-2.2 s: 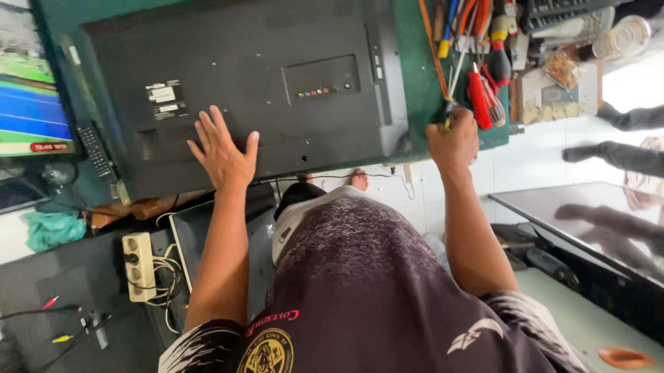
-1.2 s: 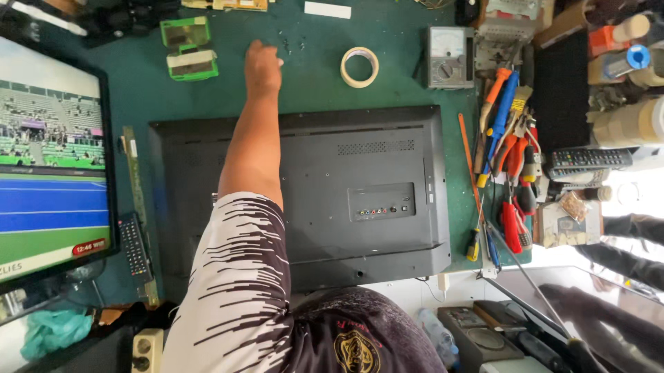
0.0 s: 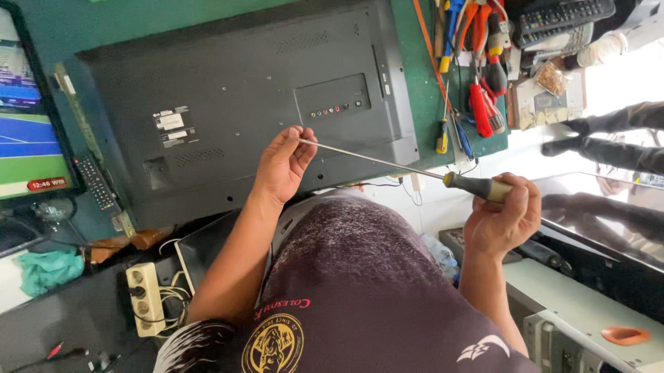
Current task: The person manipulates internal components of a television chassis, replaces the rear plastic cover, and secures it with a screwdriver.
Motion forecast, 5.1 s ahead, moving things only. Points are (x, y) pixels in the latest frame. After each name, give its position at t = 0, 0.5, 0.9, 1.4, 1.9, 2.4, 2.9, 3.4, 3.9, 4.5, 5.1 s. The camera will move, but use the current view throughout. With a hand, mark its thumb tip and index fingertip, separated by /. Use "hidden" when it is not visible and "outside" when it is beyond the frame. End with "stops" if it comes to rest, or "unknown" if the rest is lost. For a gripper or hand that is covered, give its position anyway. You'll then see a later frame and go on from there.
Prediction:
long screwdriver with yellow and black handle: (454, 180) (474, 198) (474, 208) (563, 172) (491, 150) (474, 133) (474, 133) (470, 142) (487, 137) (493, 146) (496, 155)
left hand: (296, 138)/(302, 136) (308, 163)/(314, 162) (310, 163)/(315, 164) (371, 163)/(361, 154) (356, 173)/(351, 153) (356, 173)/(352, 154) (361, 163)/(357, 150) (413, 151)/(424, 142) (486, 161)/(487, 132) (474, 162)/(473, 147) (371, 170)/(380, 155)
right hand: (525, 192)/(511, 188) (544, 213)/(533, 204) (527, 252)/(529, 217) (500, 171)/(500, 164) (468, 158)/(463, 157) (452, 152)/(459, 145) (444, 148)/(454, 153) (441, 154)/(457, 154) (487, 179)/(526, 125) (503, 165)/(507, 146) (474, 162)/(492, 138)

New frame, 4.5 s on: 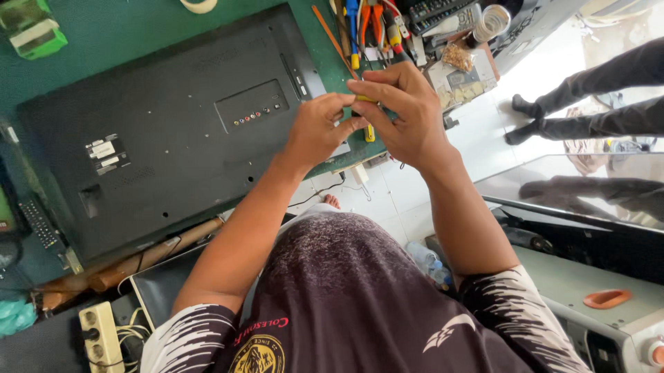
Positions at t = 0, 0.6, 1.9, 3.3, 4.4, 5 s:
long screwdriver with yellow and black handle: (363, 102) (379, 114) (396, 156) (92, 194) (18, 165) outside
left hand: (365, 126)/(363, 114) (287, 158)/(296, 145) (233, 170)/(250, 171) (94, 241)/(114, 231) (111, 247)/(99, 244) (108, 273)/(117, 257)
right hand: (361, 109)/(354, 89) (363, 125)/(370, 98) (413, 163)/(425, 141) (76, 216)/(81, 210) (35, 196)/(37, 192) (6, 196)/(17, 185)

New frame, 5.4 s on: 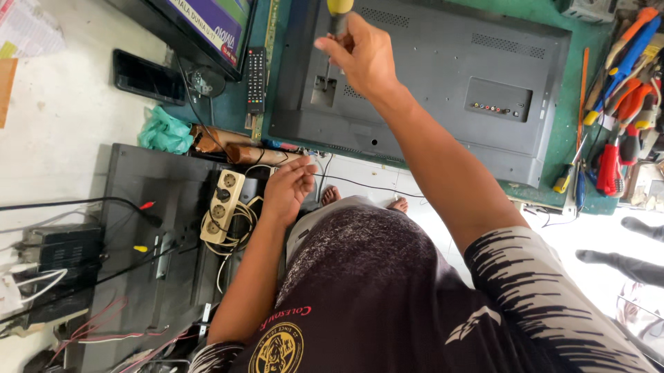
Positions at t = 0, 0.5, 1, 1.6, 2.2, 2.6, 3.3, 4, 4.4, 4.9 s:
long screwdriver with yellow and black handle: (337, 23) (335, 18) (338, 21) (365, 18) (447, 117) (413, 126) (308, 74) (270, 79) (271, 85) (289, 82)
left hand: (303, 175)/(308, 165) (300, 166)/(302, 164) (290, 166)/(293, 169) (276, 154)/(285, 149) (298, 141)/(306, 138) (297, 152)/(304, 150) (289, 137)/(271, 137) (292, 139)/(277, 135) (278, 136)/(271, 124) (278, 135)/(280, 127)
right hand: (323, 44)/(347, 53) (326, 46)/(330, 51) (319, 37)/(332, 26) (348, 37)/(352, 22) (457, 123)/(457, 110) (419, 133)/(419, 119) (290, 98)/(295, 91) (259, 105)/(276, 103) (264, 104)/(268, 104) (279, 101)/(283, 104)

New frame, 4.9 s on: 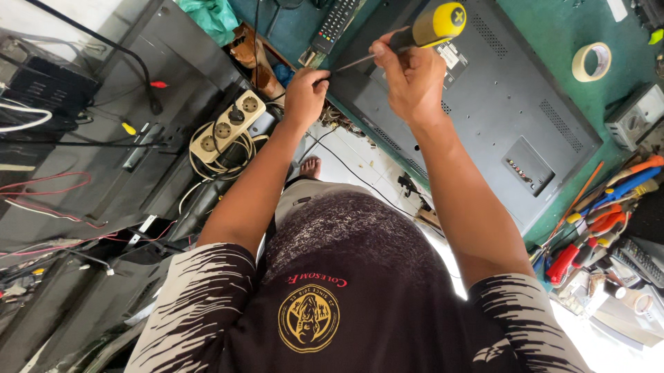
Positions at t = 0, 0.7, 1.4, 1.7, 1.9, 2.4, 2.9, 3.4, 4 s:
long screwdriver with yellow and black handle: (403, 39) (389, 36) (413, 28) (433, 14) (433, 11) (403, 19) (382, 31) (377, 32) (386, 6)
left hand: (328, 82)/(332, 75) (331, 81)/(332, 72) (337, 80)/(335, 77) (337, 81)/(335, 80) (336, 82)/(335, 82) (339, 88)/(323, 69) (339, 88)/(326, 70) (317, 66)/(326, 50) (405, 47)/outside
right hand: (380, 53)/(378, 58) (369, 52)/(369, 56) (391, 40)/(395, 40) (406, 25)/(416, 25) (404, 24)/(421, 25) (373, 47)/(373, 43) (356, 56)/(360, 57) (348, 50)/(357, 52) (352, 52)/(374, 19)

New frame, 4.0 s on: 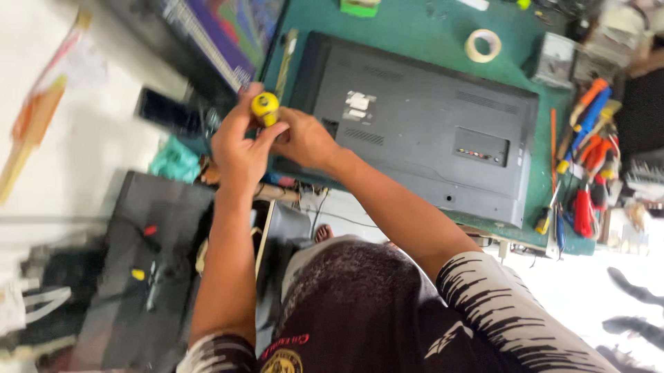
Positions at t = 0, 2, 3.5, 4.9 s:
long screwdriver with yellow and black handle: (267, 112) (287, 104) (589, 267) (620, 236)
left hand: (289, 130)/(257, 100) (282, 153)/(288, 150) (415, 20)/(428, 11) (434, 87)/(437, 80)
right hand: (267, 147)/(270, 121) (282, 115)/(300, 101) (565, 258)/(567, 251) (588, 230)/(591, 226)

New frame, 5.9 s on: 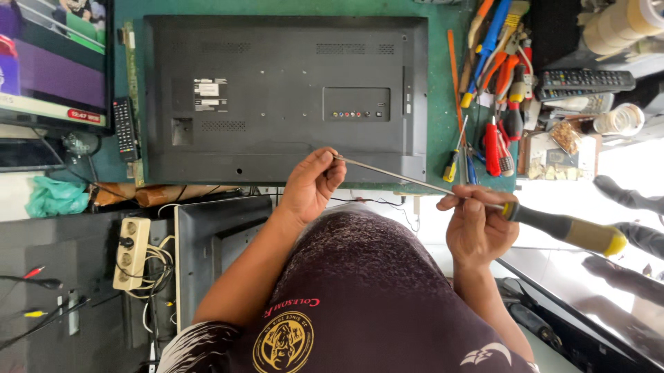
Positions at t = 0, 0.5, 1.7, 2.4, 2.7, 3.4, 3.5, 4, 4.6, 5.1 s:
long screwdriver with yellow and black handle: (515, 212) (410, 117) outside outside outside outside outside outside outside (438, 139)
small dark screw: (338, 156) (271, 90) outside outside outside outside (171, 0) outside hidden hidden
small dark screw: hidden hidden hidden hidden hidden (166, 88) (167, 86) (175, 85) (236, 93) (283, 98)
left hand: (328, 163)/(334, 160) (279, 122)/(286, 119) (190, 69)/(167, 55) (162, 76)/(167, 65) (175, 104)/(188, 91) (153, 90)/(178, 75) (158, 89)/(180, 70) (168, 86)/(187, 75) (200, 111)/(212, 112) (265, 96)/(277, 103)
right hand: (475, 207)/(482, 201) (367, 114)/(379, 114) outside outside outside unknown

